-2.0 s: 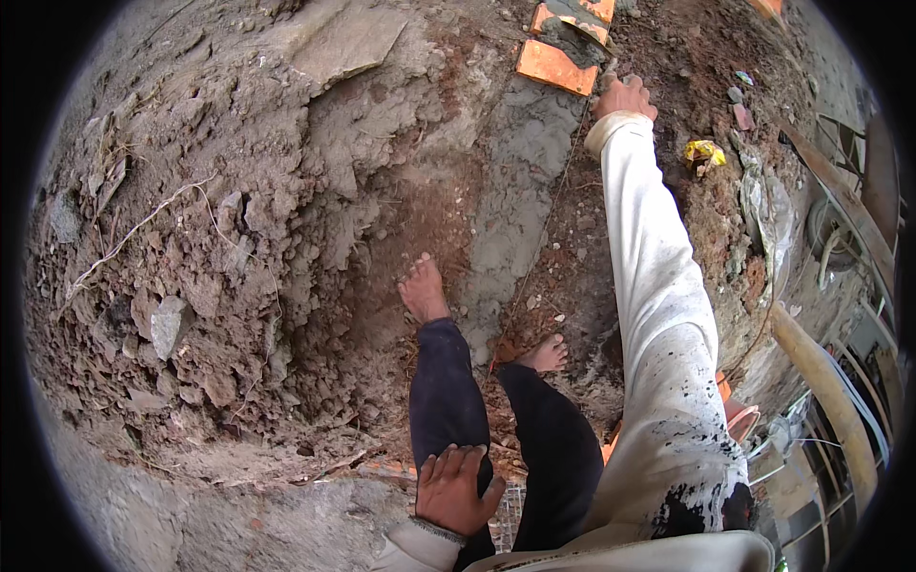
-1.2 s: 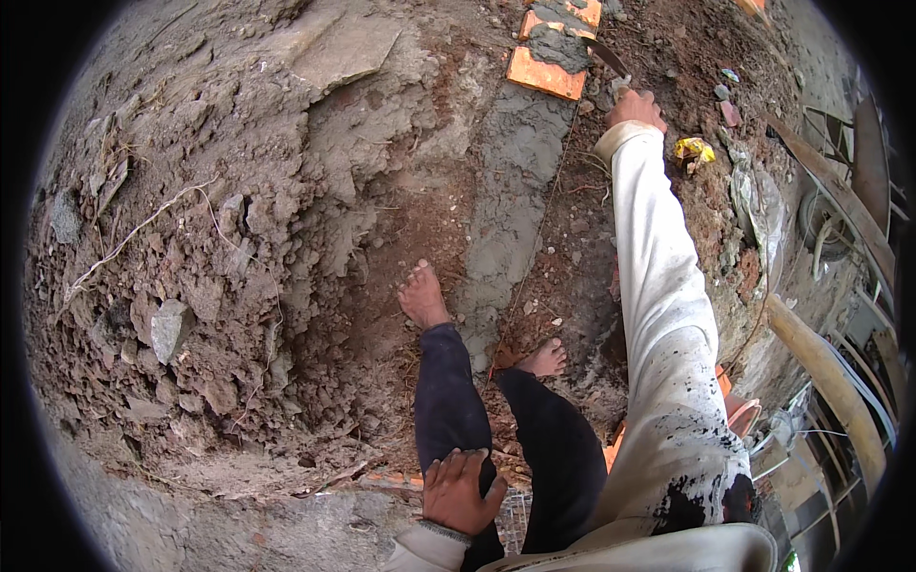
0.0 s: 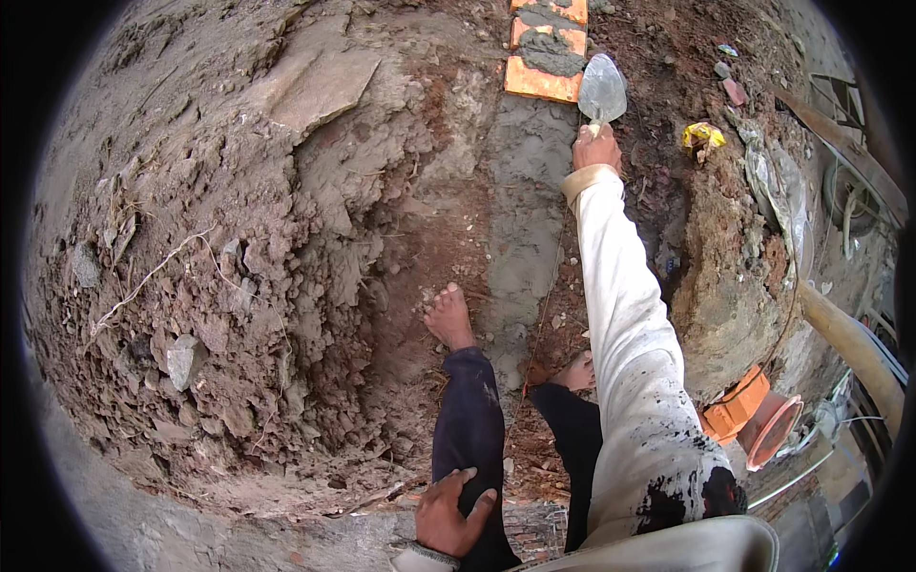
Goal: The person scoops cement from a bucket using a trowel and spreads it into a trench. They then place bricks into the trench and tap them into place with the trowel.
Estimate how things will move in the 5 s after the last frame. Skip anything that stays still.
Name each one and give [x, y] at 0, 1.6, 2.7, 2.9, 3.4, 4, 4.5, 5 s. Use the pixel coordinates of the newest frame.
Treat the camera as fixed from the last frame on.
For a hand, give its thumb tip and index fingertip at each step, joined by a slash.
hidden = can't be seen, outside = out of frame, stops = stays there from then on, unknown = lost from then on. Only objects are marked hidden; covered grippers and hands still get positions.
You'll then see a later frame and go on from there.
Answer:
metal trowel with wooden handle: [601, 94] [554, 85] [567, 101] [542, 101] [541, 148] [544, 167] [555, 321] [678, 504]
left hand: [491, 496]/[469, 474] [474, 498]/[453, 481] [480, 492]/[460, 475] [477, 492]/[458, 475] [478, 492]/[457, 474] [478, 491]/[459, 476] [482, 482]/[462, 465] [737, 413]/[737, 378]
right hand: [586, 127]/[595, 130] [563, 139]/[571, 117] [575, 128]/[574, 130] [556, 125]/[560, 127] [535, 195]/[546, 191] [535, 199]/[544, 203] [562, 408]/[577, 388] [641, 549]/[648, 544]

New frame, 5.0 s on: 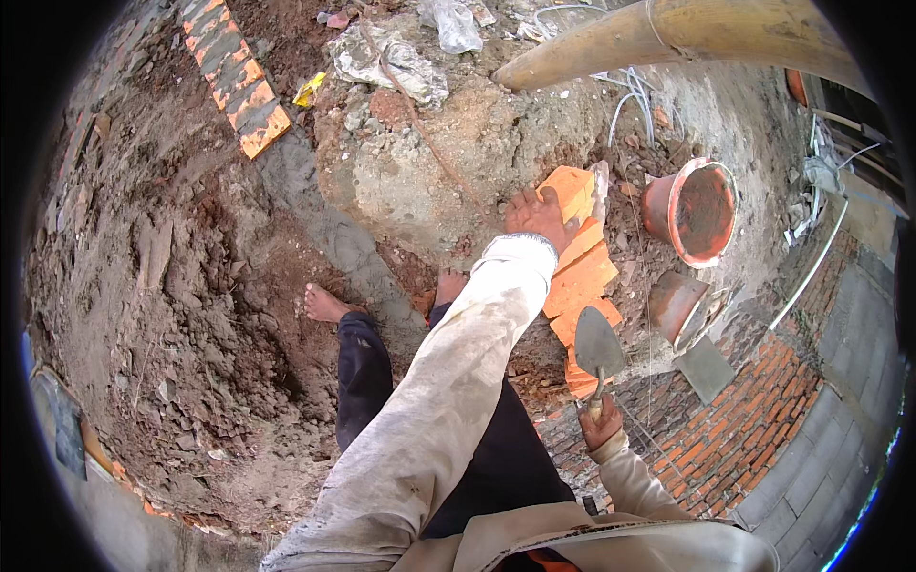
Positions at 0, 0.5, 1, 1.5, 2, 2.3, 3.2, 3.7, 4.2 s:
metal trowel with wooden handle: [598, 347] [566, 356] [530, 368] [505, 375] [489, 363] [481, 342] [485, 337] [444, 315] [607, 404]
orange clay brick: [564, 196] [586, 217] [273, 224] [277, 156] [285, 156] [288, 153] [283, 155] stops
left hand: [563, 224]/[534, 193] [570, 247]/[536, 227] [268, 251]/[265, 235] [273, 179]/[259, 153] [279, 178]/[271, 150] [280, 176]/[275, 148] [275, 179]/[269, 151] [273, 167]/[271, 151] [290, 214]/[274, 191]
right hand: [580, 412]/[589, 404] [565, 414]/[572, 406] [541, 428]/[549, 412] [508, 434]/[517, 430] [492, 422]/[506, 418] [484, 405]/[497, 399] [483, 400]/[496, 396] [448, 379]/[464, 363] [611, 460]/[622, 469]

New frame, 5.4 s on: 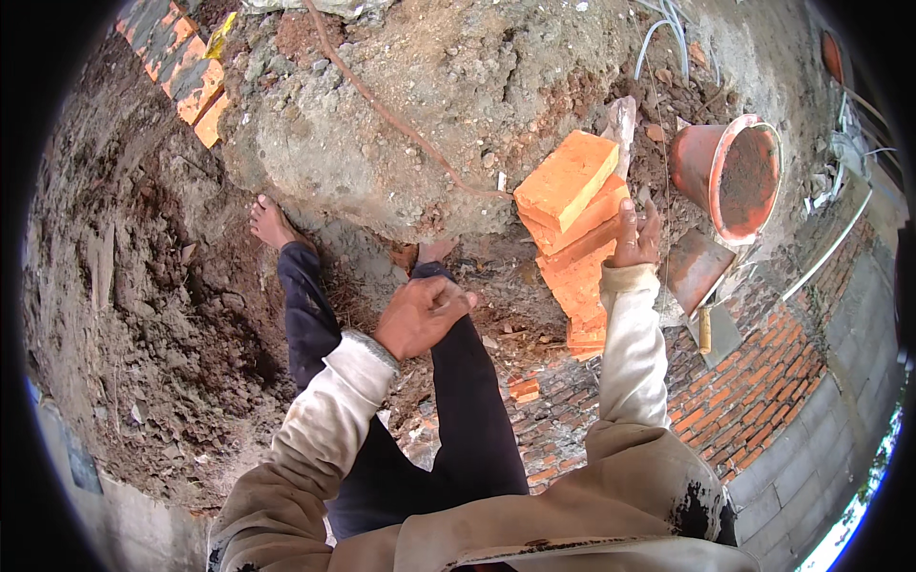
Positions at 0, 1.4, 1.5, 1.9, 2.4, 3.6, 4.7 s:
orange clay brick: [567, 180] [264, 324] [246, 274] [239, 153] [257, 138] [251, 145] [248, 143]
orange clay brick: [584, 219] [262, 330] [259, 311] [291, 278] [258, 255] [246, 143] [236, 146]
left hand: [463, 300]/[450, 297] [262, 310]/[262, 270] [249, 267]/[233, 240] [251, 161]/[232, 131] [269, 149]/[252, 115] [248, 167]/[250, 144] [241, 156]/[235, 136]
right hand: [615, 202]/[639, 199] [259, 337]/[279, 264] [259, 315]/[275, 258] [300, 279]/[322, 245] [279, 267]/[289, 249] [256, 160]/[247, 123] [255, 155]/[258, 114]

